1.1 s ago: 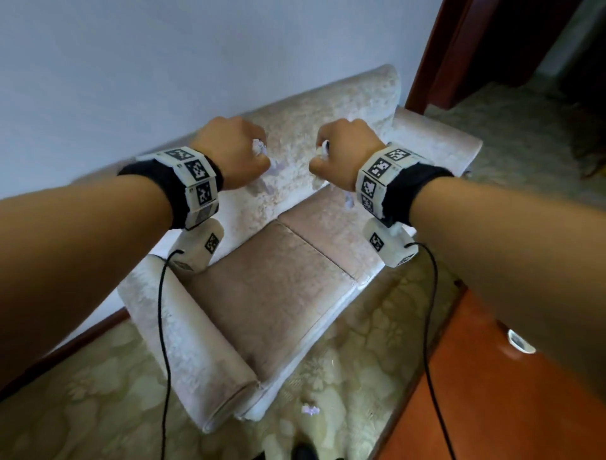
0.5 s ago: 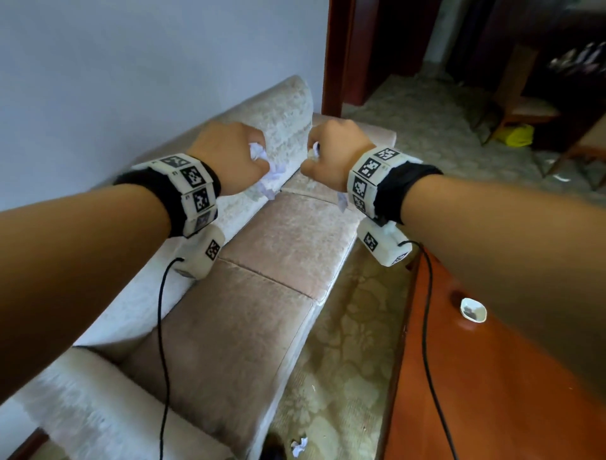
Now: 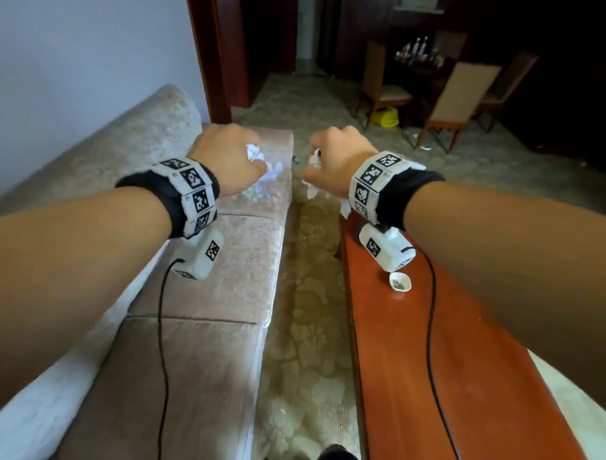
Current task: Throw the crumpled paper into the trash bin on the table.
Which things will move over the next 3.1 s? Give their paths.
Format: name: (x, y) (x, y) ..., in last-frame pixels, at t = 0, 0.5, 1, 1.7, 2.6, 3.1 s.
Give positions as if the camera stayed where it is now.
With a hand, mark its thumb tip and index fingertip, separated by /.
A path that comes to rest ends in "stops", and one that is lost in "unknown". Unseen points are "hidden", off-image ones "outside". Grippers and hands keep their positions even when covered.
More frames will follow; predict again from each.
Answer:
crumpled white-lilac paper: (262, 173) (360, 112) (393, 86) (398, 117) (394, 159) (396, 170)
crumpled white paper: (313, 171) (403, 111) (422, 93) (413, 135) (404, 177) (407, 185)
left hand: (266, 162)/(256, 166) (365, 102)/(360, 104) (398, 79)/(392, 81) (404, 116)/(396, 115) (399, 161)/(392, 159) (396, 169)/(394, 169)
right hand: (304, 167)/(313, 158) (399, 107)/(403, 104) (420, 90)/(423, 93) (409, 128)/(417, 131) (398, 177)/(403, 177) (403, 184)/(406, 184)

